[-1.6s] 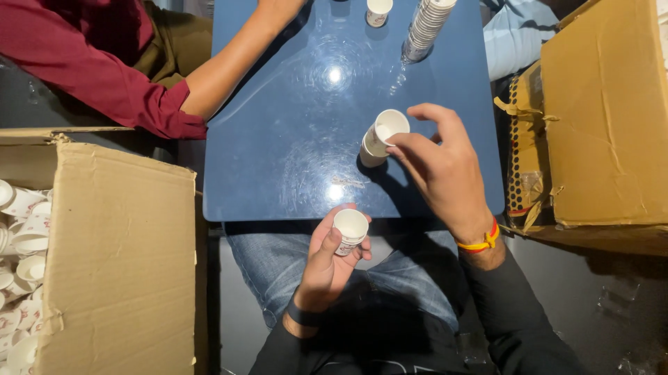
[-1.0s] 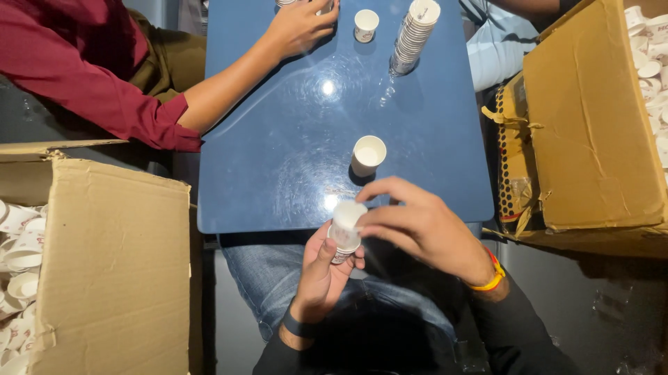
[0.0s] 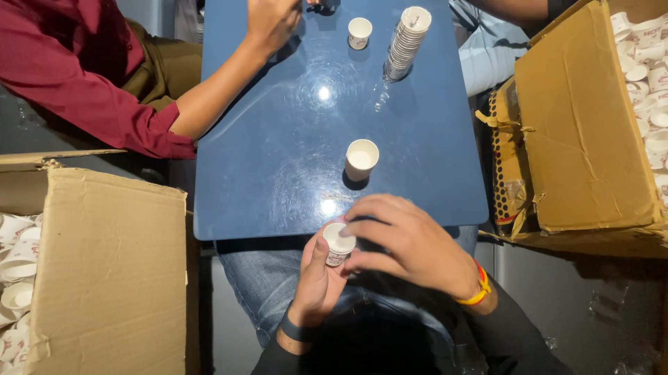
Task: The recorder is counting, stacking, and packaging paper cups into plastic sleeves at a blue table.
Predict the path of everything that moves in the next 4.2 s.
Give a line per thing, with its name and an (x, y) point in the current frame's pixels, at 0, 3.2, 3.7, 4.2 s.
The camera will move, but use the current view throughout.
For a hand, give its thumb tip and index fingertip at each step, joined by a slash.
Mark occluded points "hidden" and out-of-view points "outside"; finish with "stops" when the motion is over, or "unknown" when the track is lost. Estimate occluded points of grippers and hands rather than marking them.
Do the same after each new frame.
left hand: (319, 236)/(346, 216) (345, 192)/(326, 164) (340, 194)/(326, 169) (337, 193)/(327, 172)
right hand: (352, 253)/(352, 227) (640, 183)/(656, 163) unknown

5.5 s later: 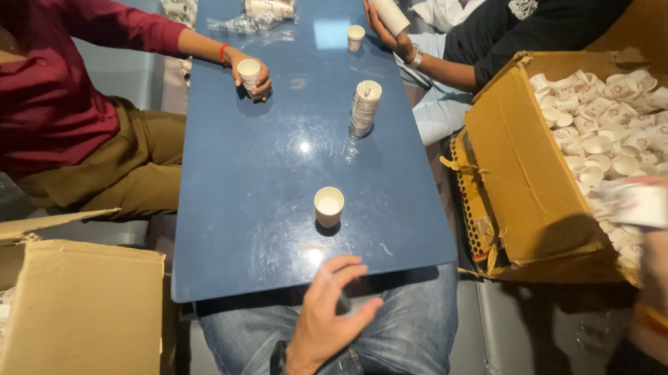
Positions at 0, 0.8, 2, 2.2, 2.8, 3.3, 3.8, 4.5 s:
white printed paper cup: (637, 203) (403, 252) hidden hidden hidden hidden hidden hidden
white printed paper cup: hidden (321, 299) (317, 219) (327, 216) hidden hidden hidden hidden
left hand: (379, 304)/(361, 268) (325, 321)/(321, 287) (331, 230)/(313, 204) (337, 229)/(325, 198) (341, 226)/(318, 202) (344, 233)/(320, 203) (340, 232)/(315, 203) (333, 274)/(312, 252)
right hand: (629, 250)/(627, 224) (403, 248)/(399, 222) (326, 215)/(321, 160) (397, 201)/(398, 152) (573, 207)/(573, 205) (573, 203)/(588, 185) (569, 196)/(580, 190) unknown

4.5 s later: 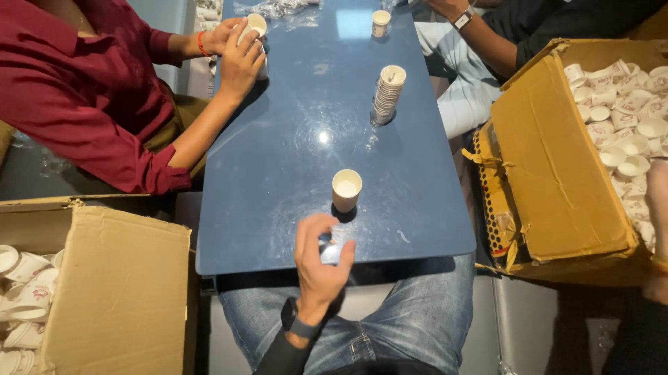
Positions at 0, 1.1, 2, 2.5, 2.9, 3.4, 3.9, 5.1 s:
white printed paper cup: hidden (370, 257) (361, 283) (404, 180) (351, 179) hidden hidden hidden
white printed paper cup: hidden (353, 284) (346, 283) (341, 258) (331, 215) (351, 179) hidden hidden
left hand: (354, 242)/(335, 220) (350, 280)/(356, 255) (352, 289)/(358, 261) (345, 275)/(344, 243) (338, 233)/(324, 200) (358, 195)/(353, 171) (337, 176)/(331, 163) (322, 173)/(332, 165)

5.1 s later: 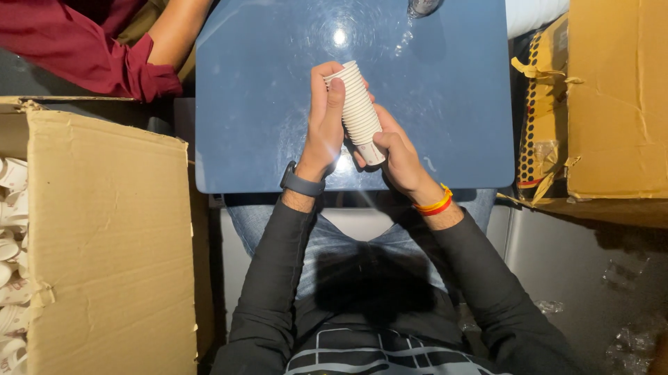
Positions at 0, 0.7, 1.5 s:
left hand: (335, 81)/(347, 70) (342, 87)/(355, 74) (353, 90)/(361, 76)

